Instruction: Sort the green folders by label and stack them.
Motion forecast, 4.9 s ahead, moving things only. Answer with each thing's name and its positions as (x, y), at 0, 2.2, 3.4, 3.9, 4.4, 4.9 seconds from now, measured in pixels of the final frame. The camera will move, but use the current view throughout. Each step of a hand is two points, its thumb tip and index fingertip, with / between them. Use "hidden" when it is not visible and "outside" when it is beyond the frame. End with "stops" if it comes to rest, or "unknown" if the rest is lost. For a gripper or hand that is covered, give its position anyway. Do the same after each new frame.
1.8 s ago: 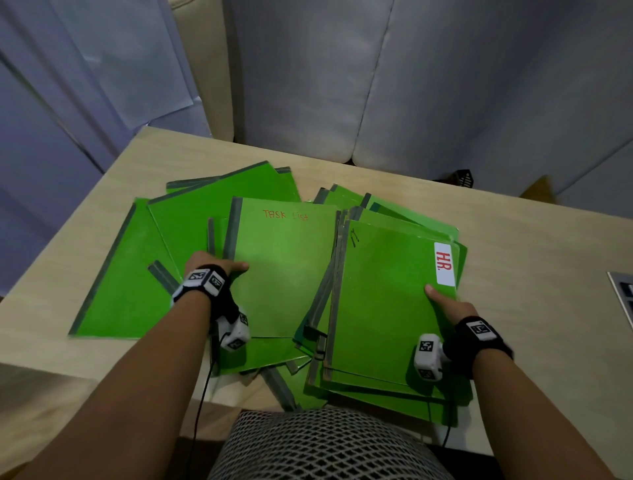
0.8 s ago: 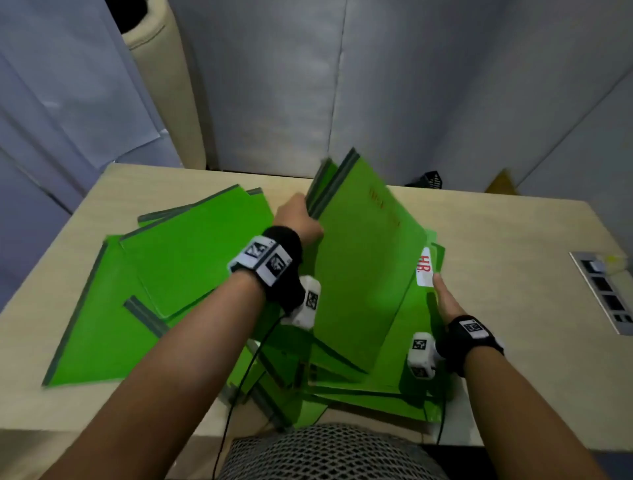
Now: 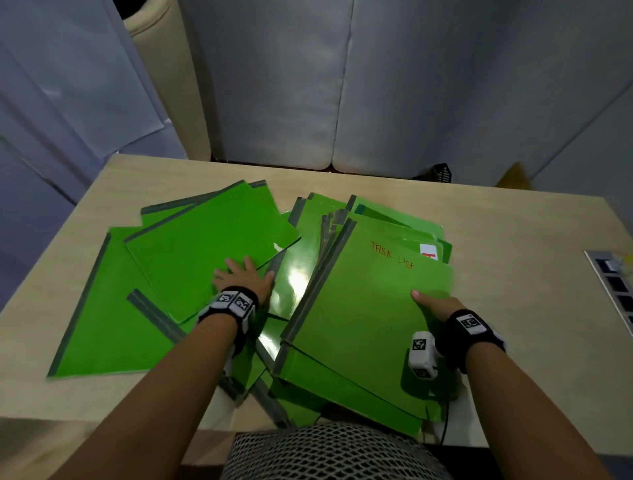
stack of green folders: (371, 315) (387, 302) (389, 319) (388, 313) (390, 311) (401, 316)
green folders marked TASK LIST: (368, 315) (392, 289) (393, 312) (365, 376) (376, 385) (385, 394)
plain green folder: (211, 247) (257, 264) (361, 174) (400, 297) (393, 302) (414, 300)
green folder with scribbled label: hidden hidden hidden (262, 264) (267, 276) (310, 258)
left hand: (272, 272)/(244, 258) (299, 283)/(265, 259) (302, 153)/(301, 126) (343, 290)/(315, 268) (248, 301)/(220, 307) (298, 258)/(269, 239)
right hand: (409, 295)/(428, 308) (435, 283)/(448, 297) (441, 326)/(445, 297) (413, 290)/(433, 288) (422, 307)/(436, 303) (432, 296)/(459, 317)

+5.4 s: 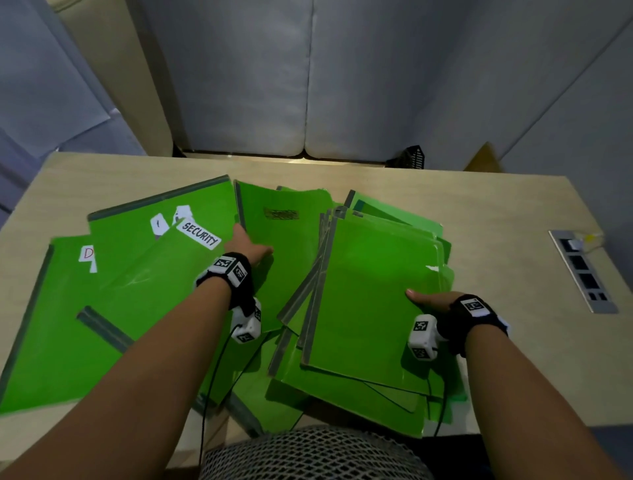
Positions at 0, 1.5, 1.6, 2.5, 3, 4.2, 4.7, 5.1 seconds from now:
stack of green folders: (374, 309) hidden (357, 316) (355, 328) (364, 321) (384, 311) (392, 315) (394, 320)
green folders marked TASK LIST: (356, 391) hidden (346, 403) (340, 402) hidden hidden hidden hidden
plain green folder: (376, 302) hidden (361, 307) (355, 313) hidden hidden hidden hidden
green folder with scribbled label: (282, 252) hidden (200, 292) (278, 156) (364, 328) (391, 307) (397, 312) (397, 318)
green folder labeled SECURITY: (158, 292) hidden (213, 220) (274, 150) (390, 246) hidden hidden hidden
green folder with torn white label: (158, 223) (158, 223) (158, 223) (158, 223) (158, 223) (211, 263) (245, 284) (265, 282)

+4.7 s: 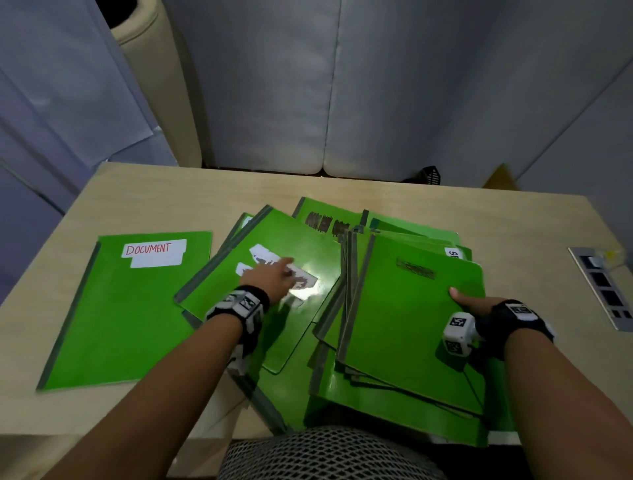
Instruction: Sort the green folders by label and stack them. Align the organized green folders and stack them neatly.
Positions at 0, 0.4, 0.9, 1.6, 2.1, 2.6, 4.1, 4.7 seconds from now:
stack of green folders: (410, 322) (412, 327) (426, 326) (419, 321) (422, 311) (398, 319) stops
green folder with scribbled label: (415, 319) (415, 326) (432, 320) (427, 317) hidden hidden hidden hidden
green folder with torn white label: (272, 282) (294, 280) (322, 264) (370, 192) (440, 279) (408, 308) (386, 302) (381, 314)
green folder with blacked-out lettering: (324, 218) (324, 218) (341, 212) (377, 175) hidden hidden hidden hidden
green folder labeled I.T: (282, 381) (282, 381) (282, 381) (282, 381) (282, 381) (282, 381) (282, 276) (281, 290)
green folder labeled DOCUMENT: (127, 307) (127, 307) (127, 307) (127, 307) (127, 307) (127, 307) (127, 307) (105, 288)
left hand: (295, 275)/(291, 257) (257, 282)/(219, 268) (279, 266)/(257, 262) (313, 185)/(314, 182) (333, 266)/(321, 249) (344, 287)/(305, 277) (228, 262)/(202, 251) (175, 285)/(166, 265)
right hand: (449, 298)/(463, 308) (443, 305)/(460, 326) (474, 327)/(472, 309) (470, 344)/(462, 295) (444, 280)/(452, 305) (423, 303)/(438, 305) (426, 303)/(451, 316) (437, 321)/(447, 309)

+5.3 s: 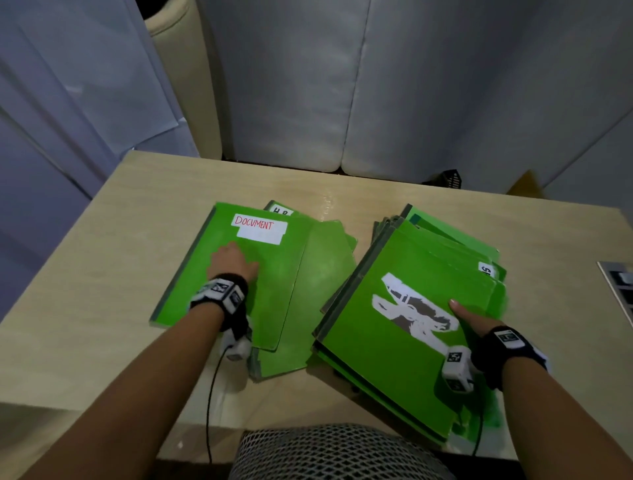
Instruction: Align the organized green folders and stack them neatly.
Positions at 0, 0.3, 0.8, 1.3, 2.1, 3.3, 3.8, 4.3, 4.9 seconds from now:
stack of green folders: (410, 322) (410, 322) (412, 324) (429, 327) (424, 328) (379, 312) (378, 306) (386, 304) (382, 303)
green folder with torn white label: (405, 324) (405, 325) (407, 324) (426, 329) (421, 330) (374, 315) hidden hidden hidden
green folder labeled I.T: (316, 292) (316, 292) (283, 357) (288, 365) (302, 340) hidden hidden hidden hidden
green folder labeled DOCUMENT: (237, 275) (260, 277) (269, 270) (300, 278) (309, 277) (402, 171) (370, 287) (396, 293) (392, 296)
left hand: (256, 265)/(234, 253) (232, 286)/(181, 270) (246, 276)/(238, 283) (263, 283)/(251, 278) (259, 278)/(246, 263) (355, 130)/(367, 111) (328, 264)/(321, 239) (359, 276)/(326, 279) (357, 276)/(346, 277)
right hand: (443, 308)/(464, 321) (443, 301)/(467, 326) (440, 310)/(463, 318) (456, 306)/(479, 325) (465, 312)/(482, 325) (416, 290)/(432, 304) (452, 277)/(441, 300) (414, 291)/(432, 297) (414, 288)/(440, 299)

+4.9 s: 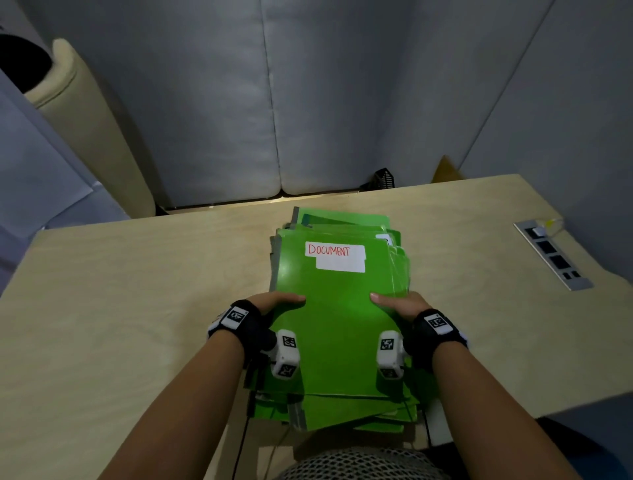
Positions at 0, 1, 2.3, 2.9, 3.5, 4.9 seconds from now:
stack of green folders: (339, 319) (301, 214) (310, 222) stops
green folder labeled DOCUMENT: (336, 315) (305, 258) (307, 265) (310, 264) (313, 264) (305, 261)
left hand: (306, 301)/(299, 303) (259, 252)/(251, 217) (218, 172)/(246, 170) (227, 152)/(235, 149) (214, 123)/(231, 145) (242, 229)/(237, 209)
right hand: (363, 296)/(393, 297) (350, 215)/(361, 202) (382, 151)/(369, 158) (401, 109)/(366, 127) (388, 114)/(364, 148) (383, 189)/(373, 190)

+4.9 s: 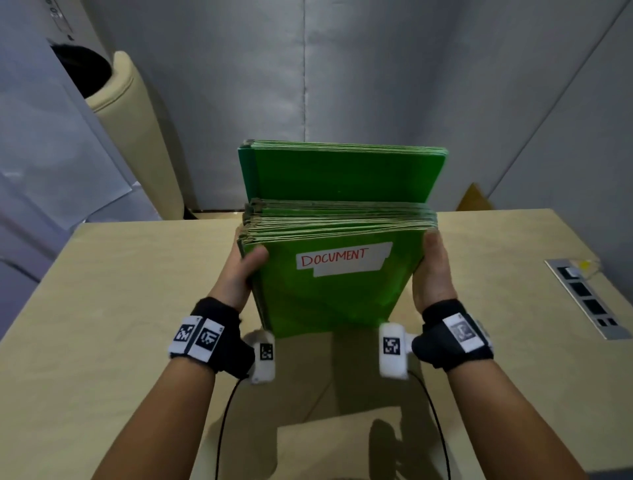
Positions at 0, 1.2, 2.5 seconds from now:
stack of green folders: (338, 242) (338, 246) (424, 263)
green folder labeled DOCUMENT: (331, 282) (332, 286) (429, 268)
left hand: (276, 246)/(270, 223) (252, 182)/(272, 182) (401, 275)/(379, 278)
right hand: (417, 220)/(404, 217) (413, 208)/(413, 204) (483, 286)/(477, 273)

